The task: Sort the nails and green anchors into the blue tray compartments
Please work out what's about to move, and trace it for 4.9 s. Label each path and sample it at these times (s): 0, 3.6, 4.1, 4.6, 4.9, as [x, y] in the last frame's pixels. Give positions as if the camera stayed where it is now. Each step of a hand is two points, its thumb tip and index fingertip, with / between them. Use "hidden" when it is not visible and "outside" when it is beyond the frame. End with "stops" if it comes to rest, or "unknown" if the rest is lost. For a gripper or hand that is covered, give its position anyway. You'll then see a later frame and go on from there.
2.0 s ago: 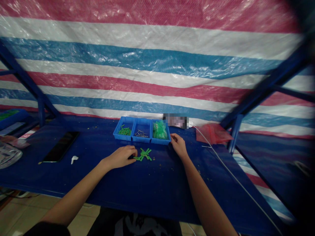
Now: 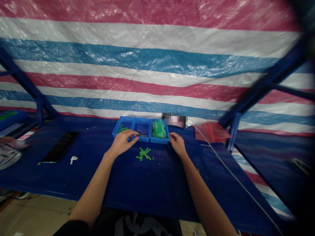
left hand: [137, 138]/[138, 135] [146, 151]/[146, 149] [140, 152]/[140, 150] [138, 149]/[140, 150] [139, 149]/[139, 150]

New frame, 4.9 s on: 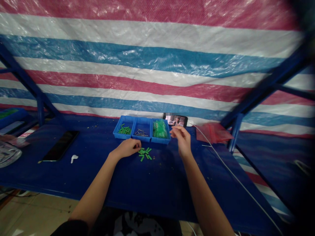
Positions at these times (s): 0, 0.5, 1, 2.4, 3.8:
single green anchor: hidden [146, 143] [150, 126] hidden hidden
left hand: [140, 148]/[140, 149] [145, 144]/[146, 144] [148, 127]/[148, 127] [143, 130]/[144, 130] [150, 149]/[152, 150]

